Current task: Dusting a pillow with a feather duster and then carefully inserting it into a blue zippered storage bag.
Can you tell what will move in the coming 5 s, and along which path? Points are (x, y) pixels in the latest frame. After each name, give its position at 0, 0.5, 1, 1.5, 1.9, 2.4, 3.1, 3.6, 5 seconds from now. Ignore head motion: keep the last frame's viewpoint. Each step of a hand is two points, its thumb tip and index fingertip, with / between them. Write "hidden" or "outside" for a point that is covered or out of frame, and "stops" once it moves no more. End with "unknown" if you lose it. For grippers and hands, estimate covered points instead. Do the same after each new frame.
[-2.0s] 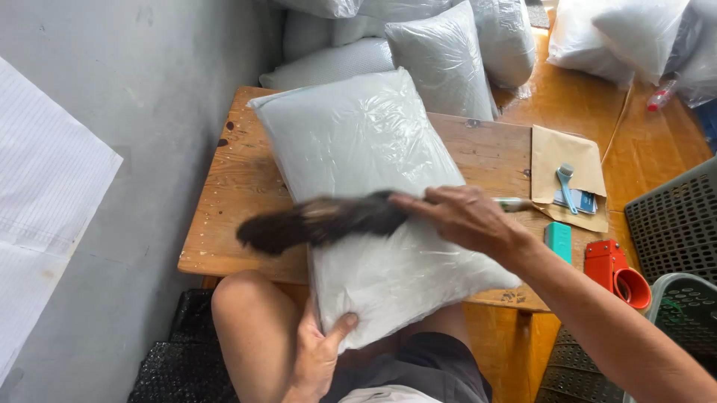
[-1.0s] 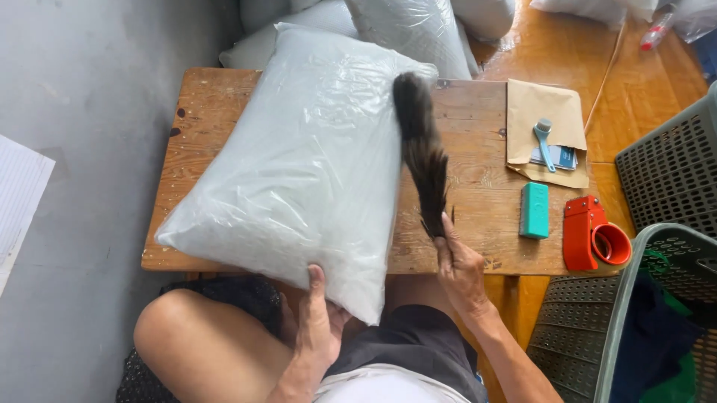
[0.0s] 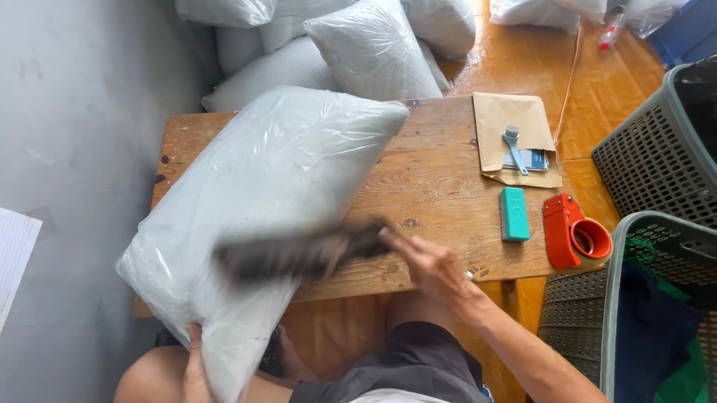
white plastic-wrapped pillow: (252, 217) (263, 231) (266, 225) (262, 221) (259, 222) (263, 222) (272, 222) (261, 213) (233, 211)
dark feather duster: (314, 252) (328, 231) (323, 160) (357, 104) (231, 166) (372, 123) (418, 215) (460, 179) (426, 119)
right hand: (406, 251)/(390, 236) (427, 249)/(401, 231) (414, 195)/(386, 177) (402, 142)/(382, 121) (328, 150)/(290, 142) (429, 163)/(418, 164) (428, 273)/(431, 251) (444, 269)/(459, 237) (427, 201)/(435, 171)

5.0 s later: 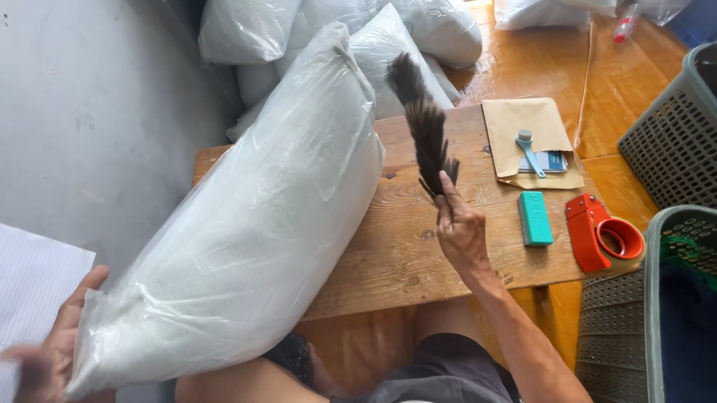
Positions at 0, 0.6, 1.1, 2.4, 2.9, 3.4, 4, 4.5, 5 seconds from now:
white plastic-wrapped pillow: (252, 229) (234, 208) (261, 209) (259, 208) (239, 236) (248, 242) (248, 241) (246, 235) (243, 191)
dark feather duster: (426, 129) (325, 161) (329, 158) (373, 145) (384, 137) (389, 103) (362, 125) (400, 180) (307, 362)
left hand: (87, 296)/(109, 275) (207, 304)/(161, 292) (220, 275)/(197, 253) (255, 282)/(250, 287) (166, 304)/(177, 313) (176, 316)/(174, 314) (188, 322)/(181, 317) (188, 312)/(179, 314) (157, 255)/(178, 252)
right hand: (435, 207)/(440, 177) (380, 250)/(369, 229) (405, 228)/(388, 206) (409, 222)/(405, 198) (433, 218)/(431, 193) (427, 189)/(423, 168) (411, 178)/(399, 150) (460, 232)/(451, 207) (388, 336)/(357, 327)

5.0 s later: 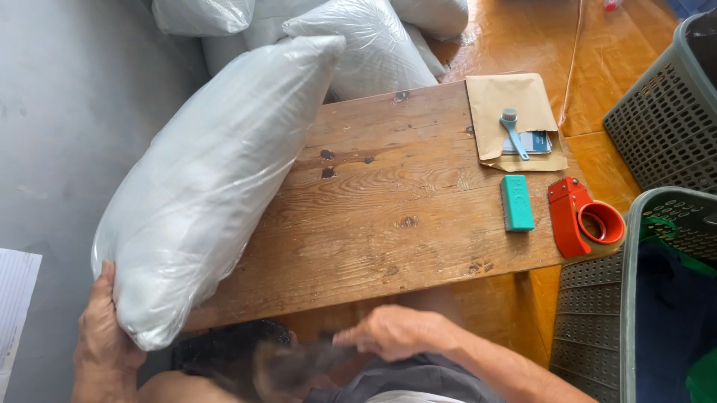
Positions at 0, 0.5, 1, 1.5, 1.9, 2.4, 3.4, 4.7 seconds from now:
white plastic-wrapped pillow: (207, 185) (192, 132) (183, 84) (189, 97) (213, 138) (245, 188) (265, 191) (271, 195)
dark feather duster: (286, 364) (438, 141) (185, 272) (387, 130) (430, 211) (439, 166) (420, 94) (221, 225)
left hand: (107, 262)/(137, 254) (51, 176)/(77, 171) (64, 41)/(70, 43) (56, 103)/(74, 96) (91, 190)/(113, 189) (205, 277)/(165, 275) (280, 301)/(217, 299) (296, 299)/(251, 284)
right hand: (371, 333)/(338, 324) (423, 202)/(436, 180) (270, 262)/(247, 251) (414, 185)/(400, 171) (484, 291)/(459, 257) (462, 232)/(454, 207) (445, 150)/(451, 126) (325, 210)/(297, 203)

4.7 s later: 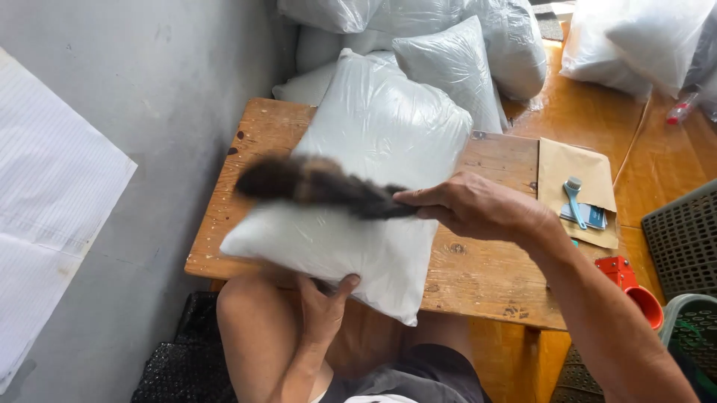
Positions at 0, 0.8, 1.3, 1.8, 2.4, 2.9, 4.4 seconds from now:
white plastic-wrapped pillow: (361, 179) (360, 191) (374, 179) (361, 166) (366, 181) (401, 169) (416, 154)
dark feather duster: (327, 188) (344, 169) (272, 240) (418, 293) (380, 376) (450, 270) (505, 213)
left hand: (355, 278)/(312, 252) (366, 283)/(312, 251) (353, 283)/(323, 254) (265, 288)/(294, 257) (327, 269)/(357, 261) (381, 235)/(394, 229) (448, 262)/(437, 249)
right hand: (425, 204)/(398, 191) (424, 210)/(393, 198) (428, 281)/(393, 260) (512, 282)/(485, 279) (478, 388)/(461, 372) (467, 363)/(461, 356) (476, 292)/(465, 302)

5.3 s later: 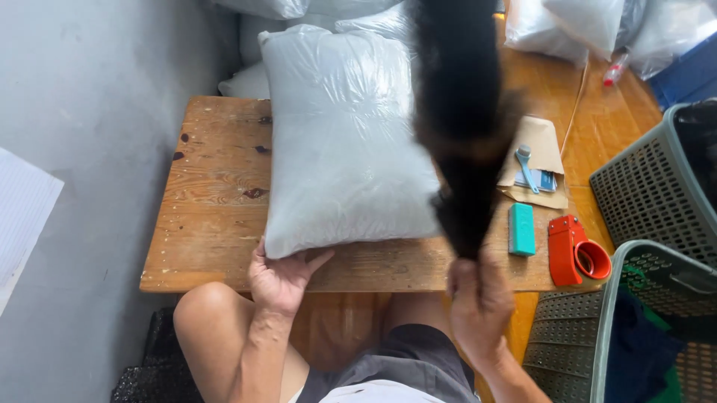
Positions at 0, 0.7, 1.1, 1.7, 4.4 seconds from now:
white plastic-wrapped pillow: (347, 140) (343, 147) (358, 140) (352, 142) (343, 162)
dark feather duster: (465, 140) (316, 99) (353, 190) (480, 212) outside
left hand: (263, 239)/(282, 219) (235, 251)/(281, 220) (230, 249)/(288, 215) (316, 239)/(261, 206) (353, 276)/(341, 270)
right hand: (462, 266)/(461, 248) (374, 198)/(345, 172) (412, 298)/(405, 269) (462, 283)/(461, 278) (591, 375)/(614, 375)

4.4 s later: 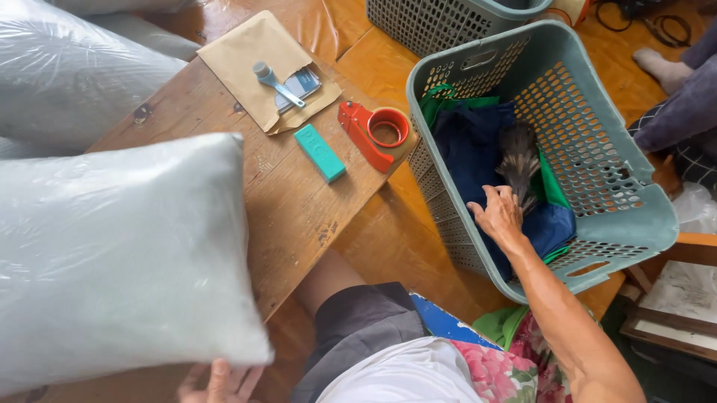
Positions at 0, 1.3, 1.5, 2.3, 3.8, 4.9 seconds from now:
white plastic-wrapped pillow: (101, 263) (133, 246) (94, 250) stops
blue zippered storage bag: (476, 162) (575, 137) (565, 145) outside outside (82, 397)
left hand: (213, 359)/(206, 356) (164, 327)/(193, 328) (214, 322)/(258, 295) outside outside outside
right hand: (470, 205)/(485, 187) (583, 170)/(573, 192) (518, 242)/(519, 225) (240, 315)/(237, 279) (255, 292)/(258, 283) (355, 375)/(340, 320)

